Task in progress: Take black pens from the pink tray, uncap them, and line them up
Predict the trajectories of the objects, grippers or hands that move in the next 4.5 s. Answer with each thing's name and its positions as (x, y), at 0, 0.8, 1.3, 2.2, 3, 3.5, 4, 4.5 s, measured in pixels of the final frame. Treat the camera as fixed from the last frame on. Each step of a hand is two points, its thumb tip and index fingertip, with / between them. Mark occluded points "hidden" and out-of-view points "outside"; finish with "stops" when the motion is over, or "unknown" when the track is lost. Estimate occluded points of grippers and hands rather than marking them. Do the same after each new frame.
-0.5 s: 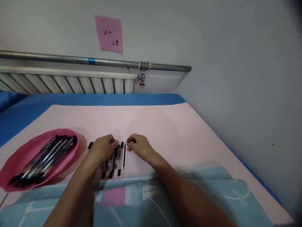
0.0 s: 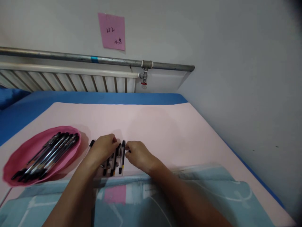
left hand: (117, 141)/(116, 144) (118, 146)/(117, 147) (119, 147)/(117, 147) (119, 146)/(117, 147) (85, 129)/(86, 130) unknown
right hand: (128, 152)/(125, 152) (129, 153)/(125, 152) (125, 158)/(124, 159) (130, 148)/(127, 146) (132, 143)/(128, 144) (131, 144)/(129, 145) (129, 140)/(126, 142) (137, 126)/(133, 131)

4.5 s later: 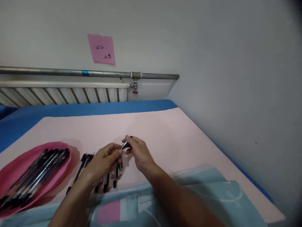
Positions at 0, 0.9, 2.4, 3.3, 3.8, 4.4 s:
clear pen barrel with black ends: (115, 156) (116, 156) (116, 162) stops
clear pen cap with black clip: (126, 144) (133, 138) (133, 138) (133, 138) hidden hidden
left hand: (125, 149)/(123, 148) (125, 146)/(123, 153) (124, 145)/(126, 152) (124, 145)/(125, 153) stops
right hand: (128, 135)/(125, 141) (124, 139)/(128, 141) stops

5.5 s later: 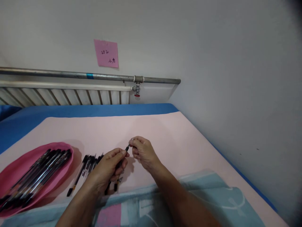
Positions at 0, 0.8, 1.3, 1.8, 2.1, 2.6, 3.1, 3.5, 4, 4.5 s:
clear pen barrel with black ends: (117, 168) (126, 175) (128, 173) (125, 173) stops
thin black ink refill: hidden (132, 163) (130, 168) (131, 172) (129, 173) (126, 172) stops
left hand: (128, 150)/(127, 156) (130, 156)/(127, 164) (124, 154)/(123, 157) (120, 153)/(119, 156) (118, 152)/(118, 156) (119, 153)/(118, 157) (120, 154)/(118, 158) (119, 155)/(118, 159) (119, 156)/(118, 161) (120, 156)/(118, 161)
right hand: (131, 140)/(133, 142) (132, 147)/(132, 149) (129, 151)/(128, 153) (132, 154)/(131, 155) (130, 164)/(131, 169) (129, 163)/(130, 167) (132, 165)/(133, 166) (130, 177)/(131, 178) (128, 174)/(131, 174) (131, 160)/(129, 158)

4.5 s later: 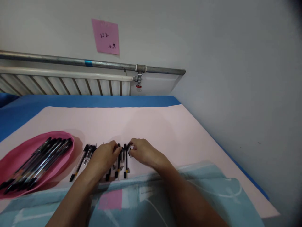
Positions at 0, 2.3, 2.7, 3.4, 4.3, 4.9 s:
clear pen barrel with black ends: hidden (107, 146) (120, 146) (118, 151) (117, 151) (115, 154)
clear pen cap with black clip: hidden (113, 130) (130, 135) hidden hidden hidden
left hand: (120, 146)/(118, 151) (112, 133)/(113, 135) (127, 142)/(128, 142) (128, 142)/(125, 144) (124, 138)/(125, 143) (109, 130)/(114, 128)
right hand: (132, 150)/(130, 148) (127, 132)/(122, 136) (137, 126)/(134, 130) (125, 134)/(129, 139) (124, 133)/(127, 138) (113, 153)/(108, 158)

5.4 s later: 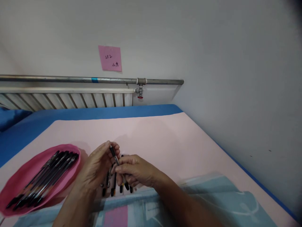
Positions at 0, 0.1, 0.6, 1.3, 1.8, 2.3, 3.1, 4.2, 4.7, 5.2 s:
clear pen barrel with black ends: (119, 167) (121, 166) (120, 166) (119, 167) (120, 164) (116, 170) (123, 163) (115, 177) (124, 169) (128, 171)
thin black ink refill: hidden hidden hidden hidden hidden hidden hidden (138, 146) (141, 172) (138, 170)
left hand: (112, 142)/(115, 143) (111, 142)/(117, 139) (111, 142)/(117, 140) (111, 143)/(115, 141) (111, 142)/(116, 141) (102, 140)/(101, 142) (121, 147)/(118, 150) (127, 161)/(124, 163) (128, 152)/(124, 154) (131, 154)/(127, 156)
right hand: (118, 168)/(115, 171) (118, 167)/(115, 169) (117, 167)/(119, 170) (116, 168)/(116, 172) (117, 167)/(119, 169) (114, 175)/(118, 179) (119, 163)/(119, 164) (145, 135)/(146, 137) (133, 153)/(136, 153) (129, 151)/(132, 151)

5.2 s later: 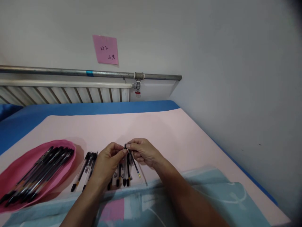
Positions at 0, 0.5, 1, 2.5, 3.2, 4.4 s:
clear pen barrel with black ends: (125, 165) (138, 159) (135, 166) stops
thin black ink refill: (135, 164) (145, 158) (140, 165) (136, 166) stops
small metal pen tip: hidden hidden hidden (125, 151) (140, 172) (138, 171)
right hand: (126, 146)/(128, 146) (137, 142)/(140, 143) (132, 149)/(134, 150) (128, 149)/(131, 153) (142, 170)/(143, 173) (138, 157)/(137, 157)

